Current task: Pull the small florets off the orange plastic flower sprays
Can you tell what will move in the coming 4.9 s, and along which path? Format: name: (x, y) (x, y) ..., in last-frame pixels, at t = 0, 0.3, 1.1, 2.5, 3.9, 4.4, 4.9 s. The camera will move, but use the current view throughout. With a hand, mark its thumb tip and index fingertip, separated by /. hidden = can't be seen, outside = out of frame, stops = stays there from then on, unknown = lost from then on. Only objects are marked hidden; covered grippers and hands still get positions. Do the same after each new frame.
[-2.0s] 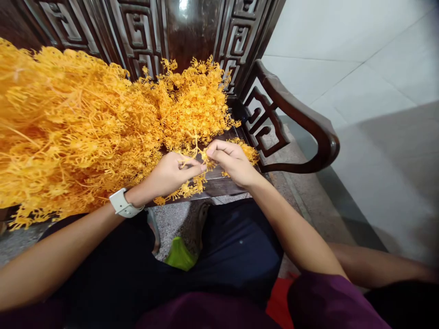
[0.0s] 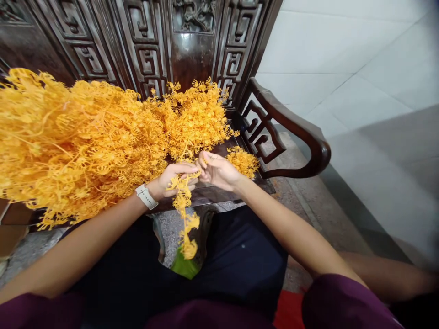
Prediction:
orange plastic flower spray: (183, 199) (191, 182) (193, 180) (202, 197) (183, 188) (200, 182) (203, 186)
small orange floret: (204, 162) (231, 148) hidden hidden hidden hidden hidden
left hand: (200, 171)/(187, 177) (198, 161)/(192, 172) (203, 168)/(192, 174) (199, 177)/(179, 183) (200, 176)/(189, 187) (191, 177)/(194, 180) (193, 182)/(195, 185)
right hand: (201, 154)/(205, 166) (228, 148)/(230, 149) (228, 147)/(226, 152) (204, 155)/(204, 170) (215, 142)/(224, 160) (248, 154)/(253, 157) (248, 154)/(252, 155)

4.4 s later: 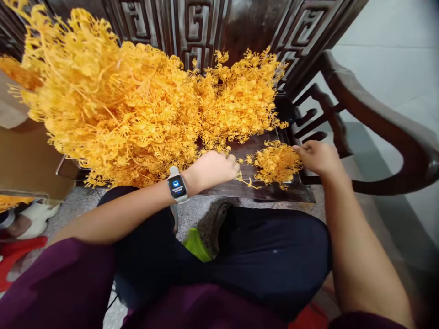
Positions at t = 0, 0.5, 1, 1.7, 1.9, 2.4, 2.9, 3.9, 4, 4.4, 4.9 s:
orange plastic flower spray: (235, 172) (237, 177) (231, 171) (225, 165) (221, 176) (223, 165) (221, 166) (223, 163) (225, 166) (220, 167) (218, 171)
small orange floret: hidden hidden hidden hidden hidden hidden hidden (273, 165) (275, 152) hidden hidden
left hand: (226, 166)/(227, 168) (227, 171)/(227, 174) (256, 138)/(242, 153) (258, 160)/(245, 165) (256, 161)/(233, 169) (251, 147)/(246, 152) (249, 141)/(239, 144) (254, 146)/(234, 152) (253, 143)/(236, 150) (249, 144)/(236, 149) (243, 144)/(240, 148)
right hand: (294, 150)/(302, 155) (295, 150)/(299, 153) (274, 138)/(253, 159) (253, 147)/(251, 158) (266, 162)/(261, 171) (251, 148)/(246, 147) (250, 146)/(240, 151) (273, 161)/(263, 172) (278, 144)/(269, 154) (290, 147)/(290, 150) (294, 151)/(287, 147)

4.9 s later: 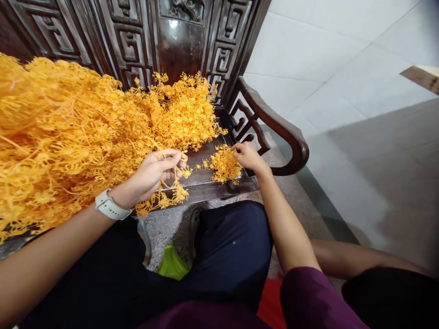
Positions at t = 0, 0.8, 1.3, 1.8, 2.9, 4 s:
orange plastic flower spray: (167, 185) (165, 174) (165, 177) (160, 179) (167, 177) (167, 174)
left hand: (185, 157)/(184, 160) (183, 153)/(179, 151) (189, 168)/(180, 159) (183, 165)/(176, 157) (174, 149)/(165, 143) (188, 156)/(181, 166)
right hand: (235, 154)/(230, 151) (181, 154)/(186, 159) (182, 162)/(186, 167) (209, 142)/(209, 140) (197, 156)/(191, 158) (183, 156)/(187, 154)

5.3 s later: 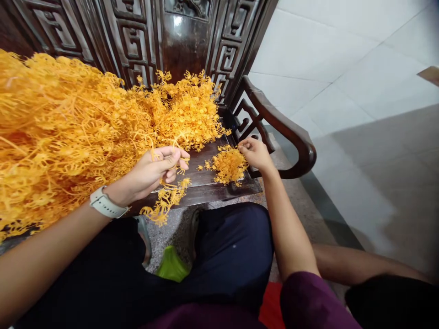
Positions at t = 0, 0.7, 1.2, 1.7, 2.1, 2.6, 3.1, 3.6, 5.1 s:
orange plastic flower spray: (167, 186) (175, 189) (170, 181) (178, 176) (173, 174) (180, 166) (145, 157) (171, 176) (197, 173)
left hand: (185, 153)/(187, 158) (185, 148)/(185, 155) (187, 149)/(184, 156) (197, 179)/(189, 178) (196, 168)/(178, 187) (194, 182)/(176, 193) (157, 133)/(153, 153) (172, 141)/(180, 156) (183, 175)/(186, 172)
right hand: (240, 148)/(239, 148) (189, 165)/(187, 170) (196, 155)/(202, 158) (191, 162)/(199, 158) (203, 168)/(209, 162) (201, 188)/(219, 177) (220, 148)/(224, 144) (234, 157)/(233, 155) (200, 166)/(198, 160)

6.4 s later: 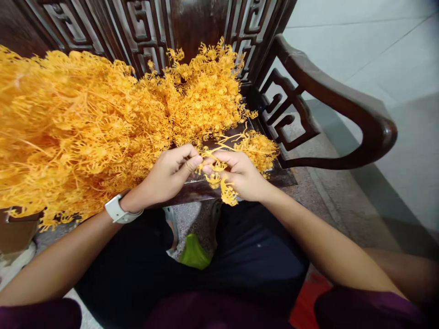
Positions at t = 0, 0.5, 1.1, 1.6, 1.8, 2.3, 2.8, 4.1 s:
orange plastic flower spray: (222, 168) (247, 163) (264, 144) (257, 157) (243, 162) (242, 154) (233, 163) (301, 129)
left hand: (206, 159)/(197, 170) (202, 154)/(193, 165) (223, 178)/(220, 156) (233, 170)/(227, 160) (230, 172)/(228, 165) (217, 171)/(212, 147) (218, 174)/(214, 163) (231, 216)/(219, 221)
right hand: (201, 171)/(205, 176) (224, 155)/(224, 160) (245, 135)/(246, 139) (229, 153)/(233, 155) (224, 166)/(227, 166) (216, 167)/(210, 155) (214, 178)/(226, 185) (279, 119)/(282, 129)

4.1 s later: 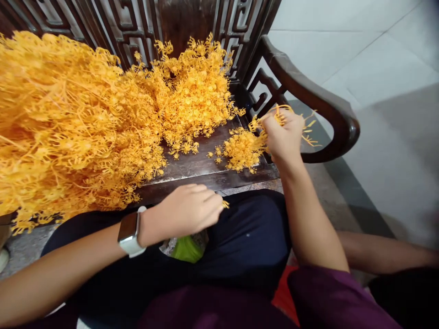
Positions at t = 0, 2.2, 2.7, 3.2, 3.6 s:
orange plastic flower spray: (285, 124) (271, 124) (272, 127) (288, 125) (290, 124)
right hand: (265, 115)/(267, 124) (237, 144)/(243, 150) (232, 148)/(250, 156) (243, 141)/(254, 149) (248, 140)/(255, 147)

